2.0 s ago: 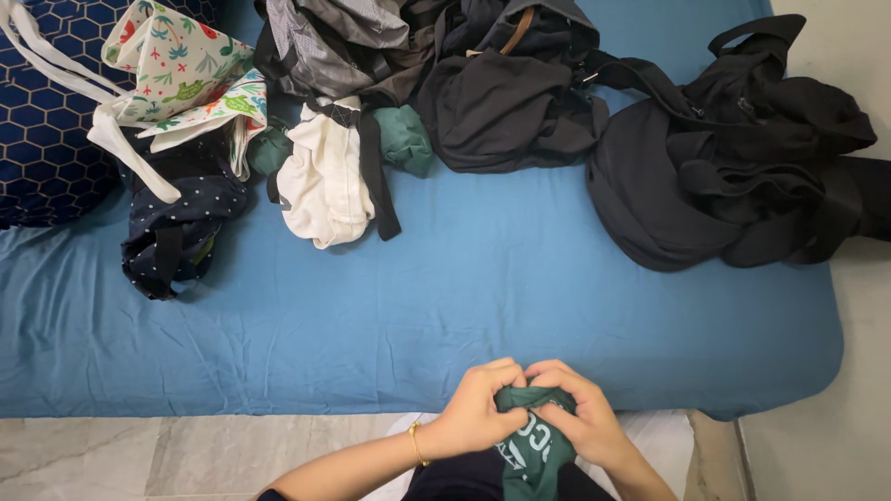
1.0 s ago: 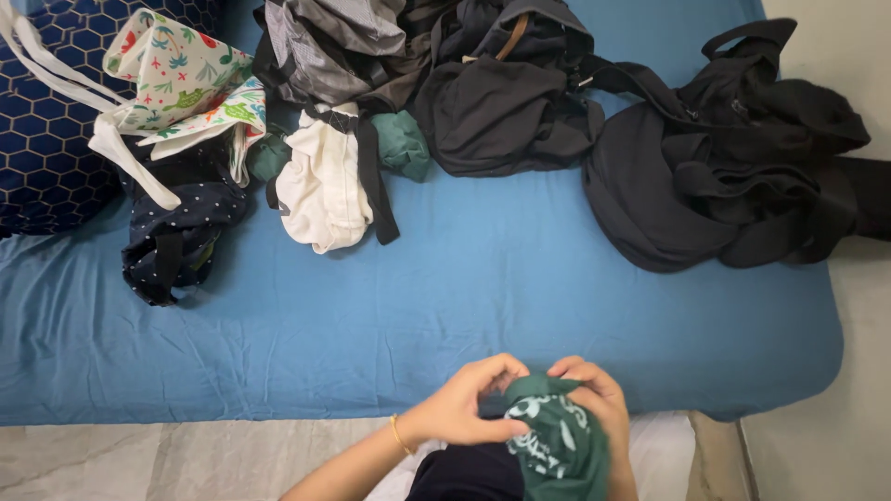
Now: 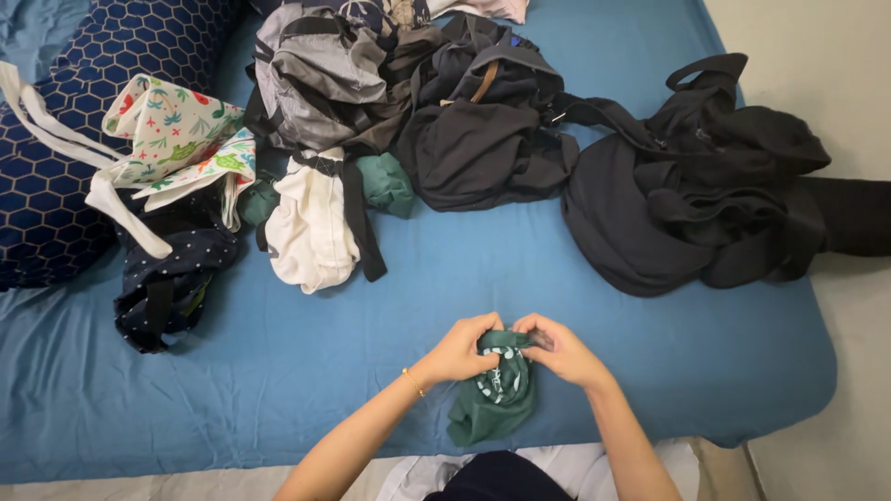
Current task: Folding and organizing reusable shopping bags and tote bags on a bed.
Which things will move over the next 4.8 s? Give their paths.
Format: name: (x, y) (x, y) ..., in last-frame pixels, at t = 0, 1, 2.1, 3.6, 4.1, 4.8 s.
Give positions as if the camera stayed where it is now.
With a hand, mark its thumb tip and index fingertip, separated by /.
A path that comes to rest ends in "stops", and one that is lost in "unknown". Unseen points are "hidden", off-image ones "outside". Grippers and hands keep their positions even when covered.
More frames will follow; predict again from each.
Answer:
green reusable bag with white print: (494, 387) (488, 385) (486, 378) (506, 378) (519, 377) (576, 384)
left hand: (494, 356)/(492, 340) (490, 356)/(491, 342) (487, 354)/(479, 332) (496, 358)/(503, 331) (518, 349)/(516, 340) (579, 358)/(566, 339)
right hand: (522, 352)/(520, 336) (511, 350)/(513, 339) (507, 345)/(507, 332) (529, 370)/(539, 333) (546, 369)/(543, 343) (612, 362)/(593, 345)

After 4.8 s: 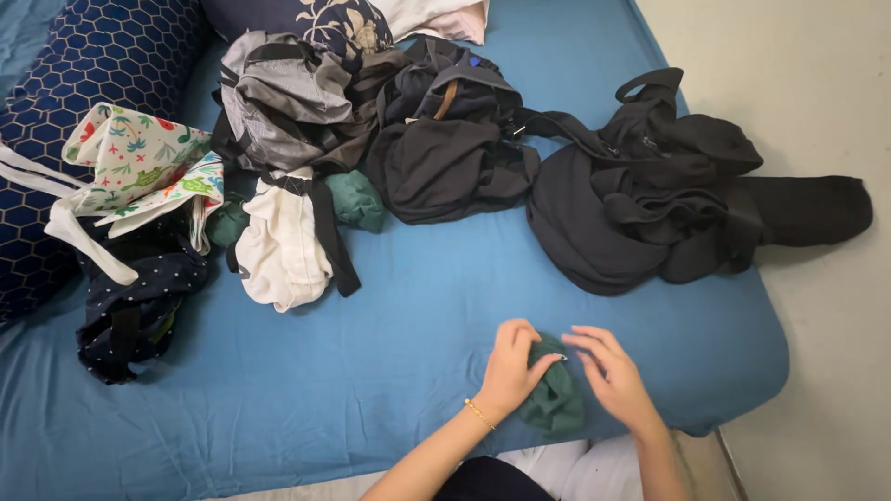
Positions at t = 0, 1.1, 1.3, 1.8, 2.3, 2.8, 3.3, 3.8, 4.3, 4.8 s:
green reusable bag with white print: (553, 387) (544, 384) (547, 387) (540, 377) (553, 392) (550, 388) (549, 389) (526, 400) (525, 413) (527, 378)
left hand: (554, 361)/(541, 343) (522, 379)/(520, 368) (527, 377)/(518, 363) (527, 375)/(517, 369) (528, 410)/(532, 361) (520, 392)/(512, 339) (529, 423)/(541, 365) (513, 433)/(536, 372) (518, 459)/(519, 386) (529, 427)/(512, 330)
right hand: (587, 363)/(567, 348) (565, 376)/(557, 371) (563, 378)/(568, 363) (552, 378)/(557, 368) (577, 393)/(570, 369) (597, 384)/(587, 380) (582, 385)/(588, 365) (539, 404)/(540, 383) (543, 423)/(536, 382) (535, 409)/(554, 372)

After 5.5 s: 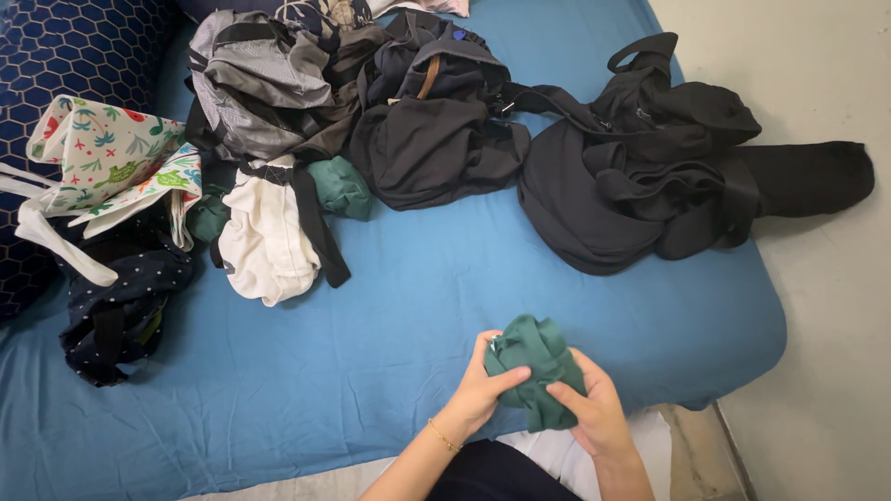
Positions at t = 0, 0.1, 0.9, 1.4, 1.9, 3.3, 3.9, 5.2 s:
green reusable bag with white print: (535, 370) (542, 371) (517, 379) (528, 372) (505, 385) (364, 279) (364, 237) (381, 287)
green reusable bag: (341, 188) (341, 188) (341, 188) (341, 188) (341, 188) (315, 186) (438, 220) (411, 246)
left hand: (524, 376)/(508, 334) (520, 375)/(511, 338) (494, 381)/(507, 341) (497, 371)/(500, 329) (506, 422)/(505, 353) (388, 291)/(340, 259) (390, 246)/(340, 220) (349, 308)/(308, 269)
right hand: (557, 384)/(550, 349) (567, 377)/(565, 346) (526, 381)/(542, 363) (550, 375)/(580, 336) (523, 332)/(515, 338) (340, 223)/(332, 178) (479, 223)/(466, 210) (421, 250)/(451, 220)

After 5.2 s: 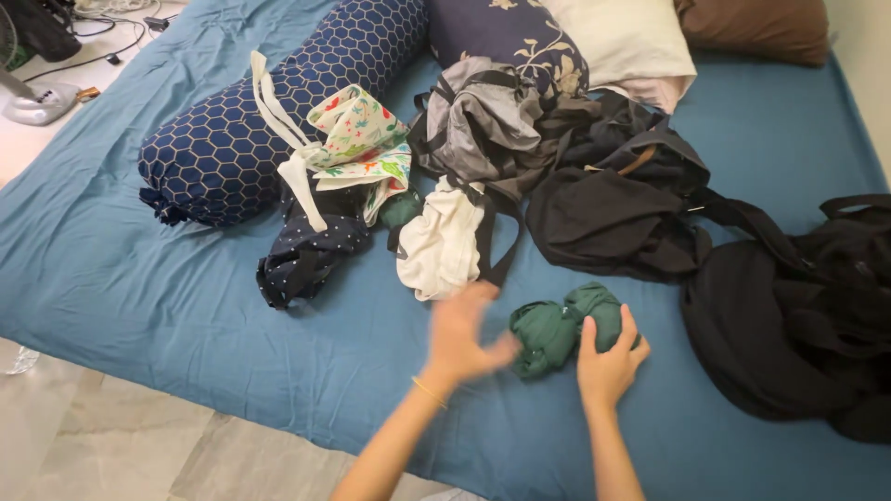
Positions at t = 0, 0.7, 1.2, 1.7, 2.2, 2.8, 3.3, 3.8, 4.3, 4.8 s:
green reusable bag with white print: (543, 338) (543, 338) (543, 338) (543, 338) (543, 338) (563, 354) (609, 342) outside hidden hidden
green reusable bag: (596, 315) (595, 313) (599, 333) (643, 341) (645, 335) (701, 395) (776, 424) hidden hidden hidden
green reusable bag: (400, 210) (396, 202) (587, 298) (595, 302) (595, 302) (648, 353) (695, 375) outside hidden hidden
navy polka-dot bag: (309, 250) (309, 250) (309, 250) (293, 200) (332, 244) (324, 236) (324, 236) hidden hidden hidden
left hand: (511, 341)/(495, 293) (418, 211)/(379, 213) (503, 357)/(503, 289) (264, 192)/(245, 180) (279, 233)/(242, 221) (570, 390)/(565, 326) (624, 376)/(605, 313) outside unknown
right hand: (588, 319)/(629, 304) (585, 320)/(624, 297) (567, 323)/(634, 282) (641, 316)/(687, 298) (584, 325)/(634, 293) (634, 386)/(697, 369) (685, 408)/(747, 394) outside unknown

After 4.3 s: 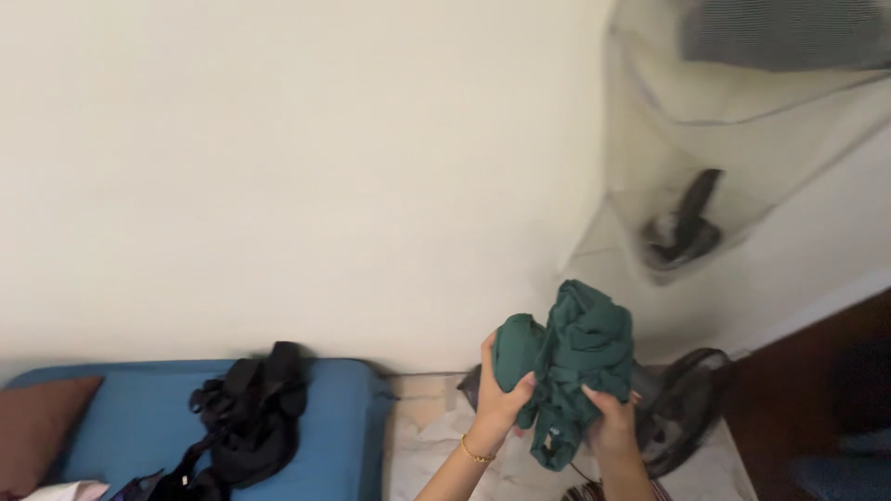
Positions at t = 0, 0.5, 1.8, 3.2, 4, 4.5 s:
green reusable bag with white print: (519, 359) (688, 300) (615, 318) (676, 233) (694, 221) (668, 223)
green reusable bag: (560, 417) (740, 289) hidden hidden hidden hidden
green reusable bag: (590, 338) (800, 206) hidden hidden hidden hidden
left hand: (532, 375)/(503, 331) (686, 305)/(671, 264) (583, 321)/(605, 299) (676, 296)/(650, 259) (667, 244)/(655, 225) (644, 233)/(641, 228)
right hand: (591, 391)/(591, 354) (834, 259)/(779, 212) (644, 282)/(625, 241) (682, 247)/(681, 210) (713, 222)/(697, 193) (688, 233)/(674, 218)

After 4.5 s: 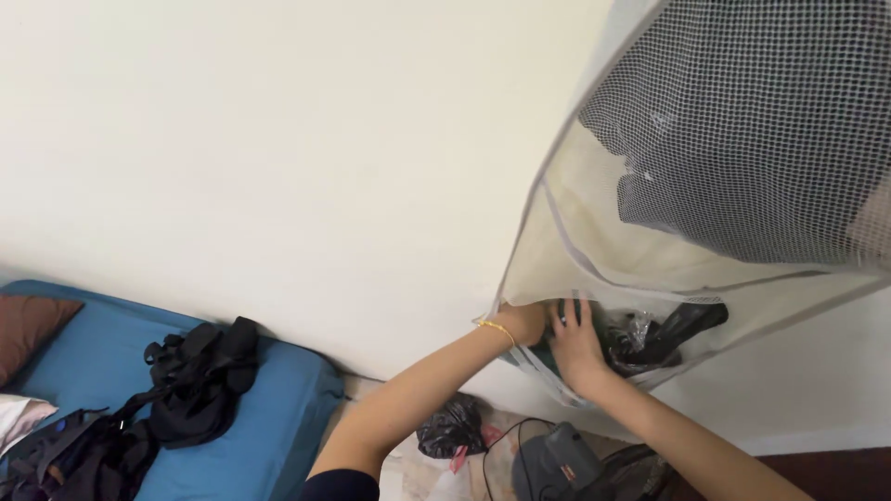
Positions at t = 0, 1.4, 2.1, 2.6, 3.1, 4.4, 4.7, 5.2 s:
green reusable bag with white print: (554, 328) (557, 331) (585, 363) (592, 366) (595, 381) (608, 358) hidden hidden
left hand: (534, 328)/(538, 320) (527, 340)/(515, 296) (572, 365)/(579, 332) (577, 383)/(589, 335) (568, 384)/(564, 356) (556, 411)/(615, 324) (489, 477)/(513, 406) outside
right hand: (560, 350)/(557, 327) (580, 379)/(558, 326) (614, 386)/(610, 378) (618, 405)/(627, 361) (615, 407)/(633, 367) (646, 380)/(651, 349) (501, 427)/(498, 405) outside

